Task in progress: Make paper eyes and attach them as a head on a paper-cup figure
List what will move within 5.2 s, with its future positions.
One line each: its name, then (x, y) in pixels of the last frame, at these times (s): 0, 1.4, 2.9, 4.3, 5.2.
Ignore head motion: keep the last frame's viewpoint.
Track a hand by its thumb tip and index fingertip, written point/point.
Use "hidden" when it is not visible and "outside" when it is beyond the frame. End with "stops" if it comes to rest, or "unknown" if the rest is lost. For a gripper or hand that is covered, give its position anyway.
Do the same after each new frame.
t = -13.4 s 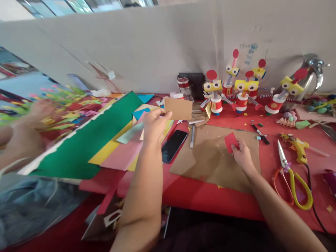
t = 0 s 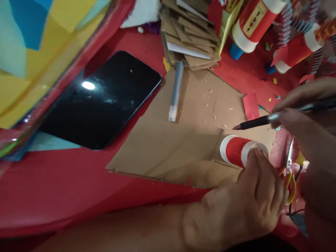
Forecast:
single red and white paper cup: (242, 152) (242, 152) (238, 151) (226, 158) (229, 155)
black pen: hidden (256, 114) (277, 172) (277, 154) (289, 157)
left hand: (269, 187)/(269, 171) (274, 192)/(272, 169) (243, 167)/(252, 167) (232, 181)/(239, 185) (237, 178)/(244, 180)

